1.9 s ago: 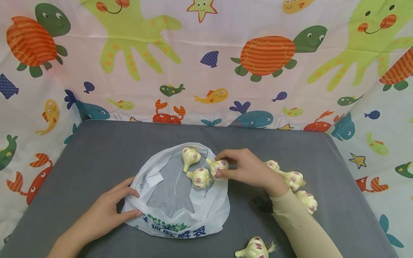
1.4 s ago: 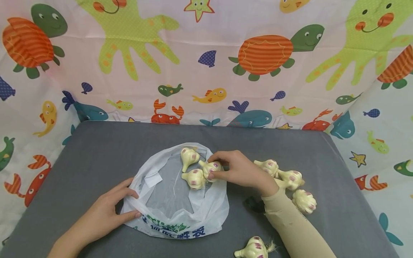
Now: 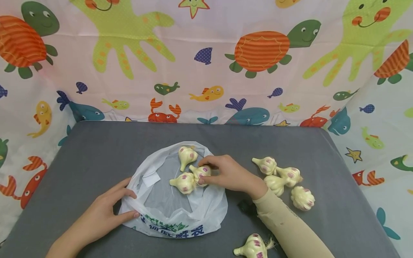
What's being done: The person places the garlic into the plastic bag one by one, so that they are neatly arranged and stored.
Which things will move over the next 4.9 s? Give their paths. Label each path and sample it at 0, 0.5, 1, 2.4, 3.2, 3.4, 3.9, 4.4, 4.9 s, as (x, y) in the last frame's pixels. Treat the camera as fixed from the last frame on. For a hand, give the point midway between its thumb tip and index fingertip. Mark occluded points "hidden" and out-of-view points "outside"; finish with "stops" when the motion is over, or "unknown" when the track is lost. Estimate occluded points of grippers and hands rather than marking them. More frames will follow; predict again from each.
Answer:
right hand: (200, 174) (201, 172) (204, 171) (223, 160) (242, 159) (244, 159) (251, 157) (258, 155) (261, 158)

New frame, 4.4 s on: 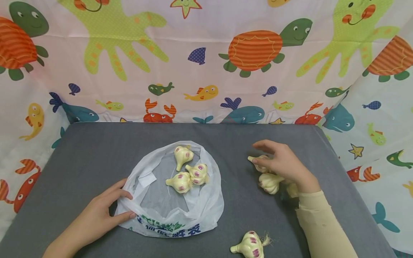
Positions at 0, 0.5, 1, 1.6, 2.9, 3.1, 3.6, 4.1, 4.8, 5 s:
garlic bulb: (261, 163) (261, 163) (262, 163) (262, 162) (240, 158) (234, 159) (218, 165) (208, 169) (201, 172) (198, 174)
garlic bulb: (181, 182) (181, 182) (181, 182) (181, 182) (181, 182) (181, 182) (181, 182) (176, 184) (166, 188) (163, 191)
right hand: (254, 153) (257, 156) (257, 157) (258, 158) (237, 154) (230, 156) (215, 163) (205, 166) (197, 171) (195, 173)

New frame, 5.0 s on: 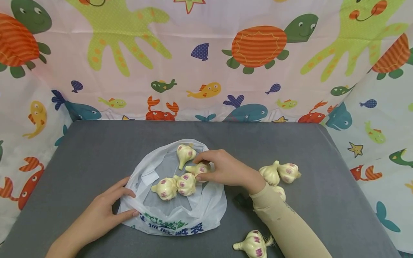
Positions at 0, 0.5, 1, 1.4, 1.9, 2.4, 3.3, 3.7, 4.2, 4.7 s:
right hand: (197, 171) (197, 172) (198, 170) (200, 166) (211, 163) (228, 161) (253, 159) (259, 160) (262, 168) (262, 171)

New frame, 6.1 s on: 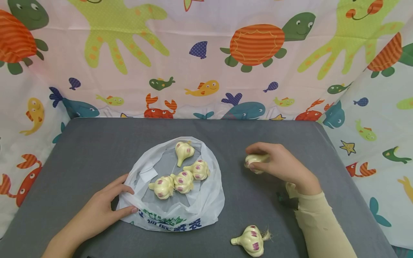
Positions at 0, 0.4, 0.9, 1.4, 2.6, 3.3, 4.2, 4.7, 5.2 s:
garlic bulb: (256, 163) (244, 160) (227, 159) (215, 161) (200, 167) stops
right hand: (249, 159) (238, 158) (222, 157) (210, 159) (195, 167) (197, 165) (200, 161) (210, 160) (225, 160)

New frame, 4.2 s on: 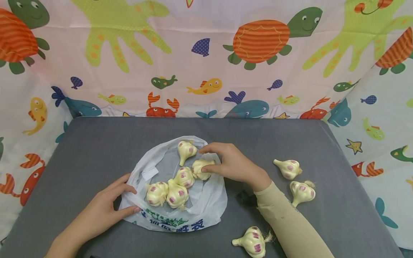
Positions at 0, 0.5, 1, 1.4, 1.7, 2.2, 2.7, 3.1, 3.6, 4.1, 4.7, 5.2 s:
right hand: (203, 161) (212, 159) (228, 159) (242, 160) (250, 160) (265, 160) (278, 160) (283, 162) stops

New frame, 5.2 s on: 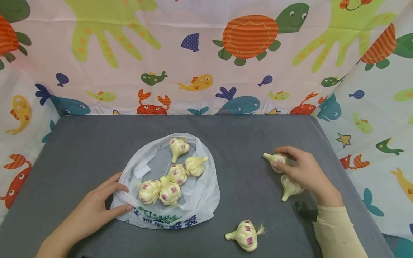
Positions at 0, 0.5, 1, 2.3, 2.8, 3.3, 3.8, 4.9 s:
garlic bulb: (277, 162) (270, 159) (255, 156) (223, 160) (214, 161) (205, 162) (192, 165) (182, 175)
right hand: (273, 158) (266, 156) (253, 154) (222, 162) (213, 163) (206, 163) (194, 166) (187, 174)

